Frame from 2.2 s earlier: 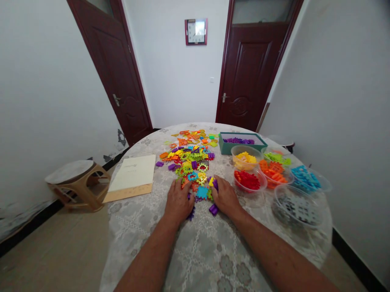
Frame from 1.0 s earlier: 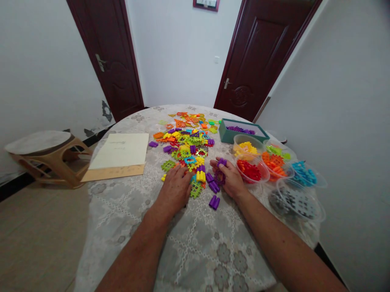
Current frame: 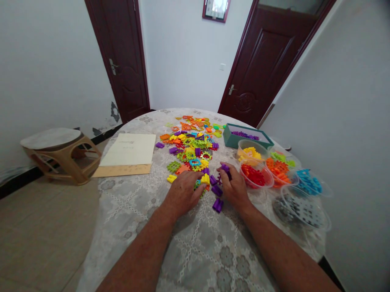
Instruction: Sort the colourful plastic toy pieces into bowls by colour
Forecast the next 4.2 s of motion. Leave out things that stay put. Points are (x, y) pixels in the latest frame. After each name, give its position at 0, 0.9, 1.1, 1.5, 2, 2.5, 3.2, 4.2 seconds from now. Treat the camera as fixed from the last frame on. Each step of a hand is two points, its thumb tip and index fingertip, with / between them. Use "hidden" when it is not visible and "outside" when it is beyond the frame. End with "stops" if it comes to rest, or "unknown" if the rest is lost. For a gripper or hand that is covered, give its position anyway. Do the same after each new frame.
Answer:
purple open-frame toy piece: (225, 170) (210, 182) (210, 179) (226, 186) (250, 125) hidden hidden hidden
purple double-tube connector: (218, 205) (218, 205) (218, 205) (218, 205) (218, 205) (218, 205) (218, 203) (219, 181)
purple double-tube connector: (217, 191) (217, 191) (217, 191) (217, 191) (217, 191) (217, 191) (223, 193) (212, 180)
left hand: (204, 186)/(205, 177) (205, 181)/(202, 184) (206, 184)/(204, 187) (195, 165)/(192, 171) (185, 171)/(183, 175) (181, 147)/(180, 151) (179, 153)/(180, 155) (185, 160)/(185, 162)
right hand: (220, 173)/(218, 165) (217, 177)/(204, 181) (210, 181)/(204, 175) (226, 190)/(219, 182) (249, 127)/(252, 120) (224, 180)/(220, 176) (224, 198)/(219, 189) (217, 186)/(213, 172)

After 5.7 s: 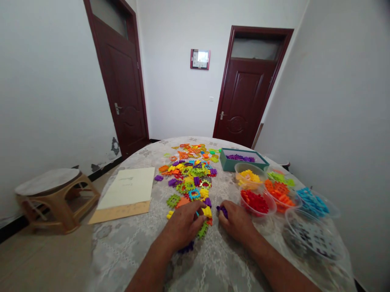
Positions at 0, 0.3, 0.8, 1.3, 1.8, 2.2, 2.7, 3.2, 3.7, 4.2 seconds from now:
purple double-tube connector: (224, 212) (228, 216) (228, 214) (229, 215) (218, 223) (217, 223) (215, 222) (211, 219) (231, 199) (238, 154)
purple double-tube connector: (219, 208) (218, 209) (217, 209) (214, 210) (210, 217) (208, 218) (212, 221) (209, 218) (227, 197) hidden
purple double-tube connector: hidden (213, 215) (206, 205) (207, 206) hidden hidden hidden hidden hidden hidden
left hand: (204, 218)/(208, 211) (207, 221)/(210, 206) (207, 212)/(210, 209) (207, 216)/(207, 212) (210, 222)/(207, 219) (211, 223)/(210, 220) (220, 235)/(221, 209) (212, 232)/(217, 211) (195, 199)/(195, 196) (181, 189)/(181, 192)
right hand: (222, 212)/(222, 214) (218, 214)/(215, 217) (221, 202)/(213, 201) (221, 204)/(212, 201) (211, 213)/(205, 203) (211, 212)/(204, 209) (216, 207)/(207, 207) (212, 216)/(209, 211) (228, 194)/(225, 189) (237, 150)/(238, 149)

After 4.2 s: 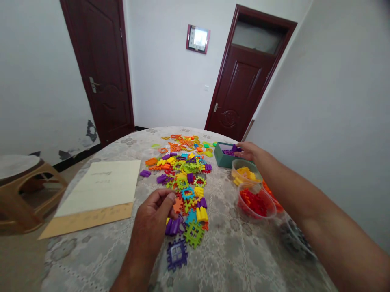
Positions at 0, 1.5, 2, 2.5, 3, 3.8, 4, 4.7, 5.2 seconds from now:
dark purple square lattice tile: (177, 253) (179, 255) (180, 259) (195, 223) (197, 215) (200, 218) (202, 216) (239, 150) hidden
purple ridged connector: (172, 226) hidden (177, 225) (182, 214) (187, 214) (199, 227) (202, 225) (239, 151) hidden
left hand: (174, 193)/(174, 195) (183, 221)/(180, 211) (177, 234)/(176, 224) (183, 212)/(185, 215) (186, 210)/(189, 205) (202, 219)/(202, 217) (204, 222)/(202, 219) (189, 204)/(186, 206) (181, 201)/(181, 203)
right hand: (235, 146)/(236, 144) (185, 276)/(183, 272) (185, 287)/(183, 277) (203, 221)/(200, 228) (207, 216)/(202, 209) (202, 224)/(201, 213) (203, 224)/(201, 213) (234, 151)/(236, 147) (230, 164)/(225, 159)

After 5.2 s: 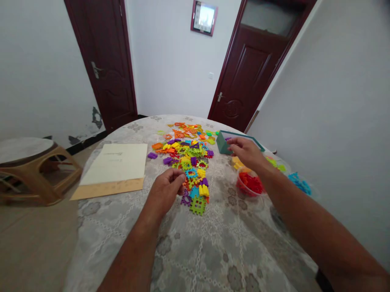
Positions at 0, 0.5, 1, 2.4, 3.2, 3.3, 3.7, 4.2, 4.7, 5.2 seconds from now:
yellow double-tube connector: (204, 191) (204, 192) (211, 192) (211, 187) (207, 187) (207, 188) (211, 189) (250, 151) hidden hidden
purple double-tube connector: (204, 182) (204, 182) (204, 182) (196, 184) (192, 182) (190, 182) (191, 183) (191, 185) (196, 183) (201, 191)
left hand: (186, 176)/(186, 178) (187, 182)/(188, 181) (193, 189)/(195, 187) (198, 194)/(200, 179) (197, 189)/(195, 178) (196, 189)/(194, 178) (196, 189)/(195, 178) (193, 192)/(196, 178) (198, 193)/(199, 175) (200, 199)/(202, 178)
right hand: (231, 149)/(226, 144) (204, 199)/(200, 188) (212, 202)/(208, 189) (206, 194)/(207, 181) (208, 197)/(204, 182) (208, 197)/(205, 183) (210, 197)/(207, 181) (252, 152)/(248, 146) (215, 183)/(211, 174) (207, 193)/(206, 186)

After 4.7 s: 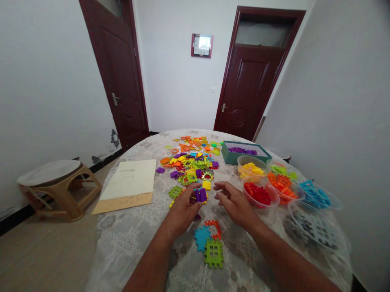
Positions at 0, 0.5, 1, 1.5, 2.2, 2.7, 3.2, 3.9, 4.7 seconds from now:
purple double-tube connector: (200, 195) (207, 202) (218, 192) (215, 194) hidden hidden hidden hidden hidden
green square window tile: (214, 253) (214, 253) (214, 253) (214, 253) (214, 253) (214, 241) (218, 223) (219, 217) (220, 213)
orange toothed ring tile: (212, 230) (212, 230) (212, 230) (212, 230) (212, 230) (215, 222) (218, 215) (217, 224) (215, 216)
blue solid square tile: (203, 238) (203, 238) (203, 238) (203, 238) (203, 238) (203, 238) (208, 217) (200, 206) (201, 207)
left hand: (202, 205)/(203, 187) (205, 211)/(207, 190) (200, 195)/(200, 188) (200, 193)/(196, 189) (194, 193)/(195, 189) (193, 194)/(195, 190) (204, 216)/(208, 200) (198, 208)/(202, 206) (202, 209)/(209, 195)
right hand: (219, 194)/(214, 185) (211, 205)/(210, 198) (218, 197)/(221, 192) (218, 200)/(216, 196) (246, 152)/(243, 149) (215, 254)/(205, 222) (217, 232)/(212, 211) (220, 220)/(219, 213) (221, 213)/(224, 211)

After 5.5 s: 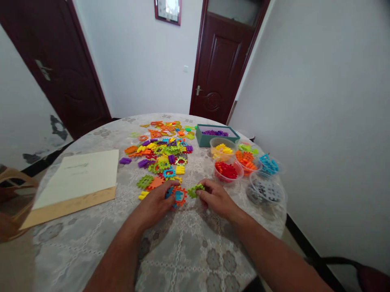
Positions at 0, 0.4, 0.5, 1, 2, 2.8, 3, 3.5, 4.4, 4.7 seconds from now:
green square window tile: (196, 191) (231, 166) (245, 148) hidden hidden hidden hidden hidden hidden hidden
orange toothed ring tile: (179, 196) (178, 192) (180, 192) (182, 193) (257, 161) hidden hidden hidden hidden hidden
blue solid square tile: (172, 193) (173, 191) (175, 191) (176, 193) (176, 190) (181, 192) (190, 184) (190, 182) (284, 159) (279, 161)
left hand: (177, 195)/(182, 185) (177, 192)/(179, 184) (177, 193)/(179, 184) (180, 195)/(181, 187) (178, 190)/(177, 189) (178, 193)/(179, 194) (179, 193)/(180, 191) (178, 189)/(180, 185) (152, 174)/(150, 174) (135, 172)/(133, 170)
right hand: (196, 193)/(198, 194) (238, 167)/(233, 169) (251, 149)/(247, 149) (232, 162)/(226, 161) (257, 159)/(252, 156) (186, 194)/(185, 196) (194, 184)/(194, 182) (194, 192)/(194, 187) (286, 163)/(283, 153) (282, 165)/(278, 156)

